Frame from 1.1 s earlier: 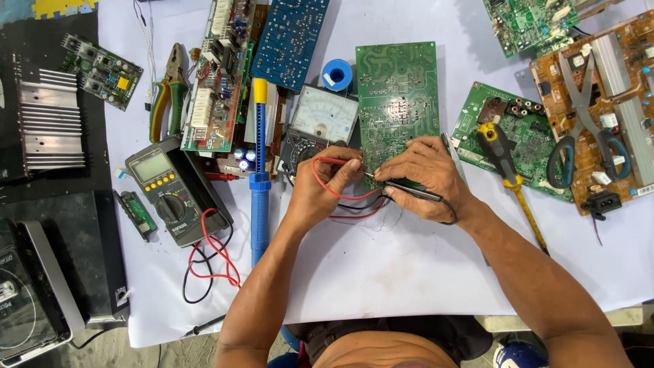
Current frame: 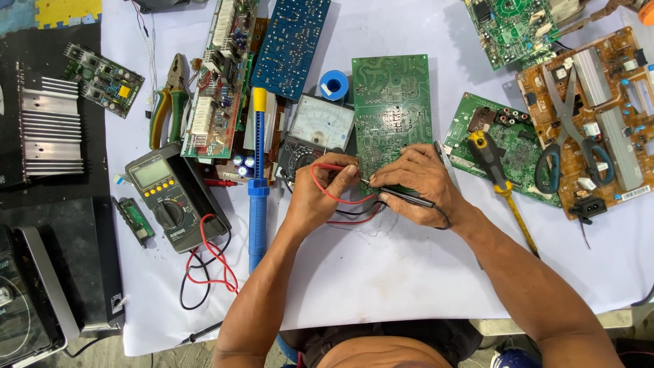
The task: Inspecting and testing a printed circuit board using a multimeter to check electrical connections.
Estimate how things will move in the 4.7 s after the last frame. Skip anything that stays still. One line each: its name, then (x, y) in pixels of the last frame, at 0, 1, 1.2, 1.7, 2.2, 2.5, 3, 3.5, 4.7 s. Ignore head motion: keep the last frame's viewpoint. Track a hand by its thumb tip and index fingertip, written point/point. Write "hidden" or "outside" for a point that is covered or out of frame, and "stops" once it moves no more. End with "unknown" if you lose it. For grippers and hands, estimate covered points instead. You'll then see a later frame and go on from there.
red multimeter probe: (338, 169) (339, 168) (339, 168) (337, 167) (338, 169) (345, 175) (347, 177) (355, 178) (362, 172)
black multimeter probe: (405, 196) (409, 197) (406, 192) (409, 192) (417, 186) (411, 186) (416, 185) (418, 181) (426, 178)
left hand: (357, 170)/(358, 169) (355, 168)/(358, 167) (355, 166)/(356, 167) (356, 168)/(359, 171) (359, 169)/(361, 168) (366, 169)/(365, 160) (370, 171)/(370, 163) (373, 168)/(374, 157) (374, 168)/(375, 156)
right hand: (379, 195)/(373, 185) (383, 199)/(378, 192) (383, 190)/(377, 184) (385, 195)/(378, 189) (390, 186)/(385, 177) (388, 179)/(385, 171) (391, 177)/(390, 172) (395, 170)/(393, 164) (402, 167)/(398, 162)

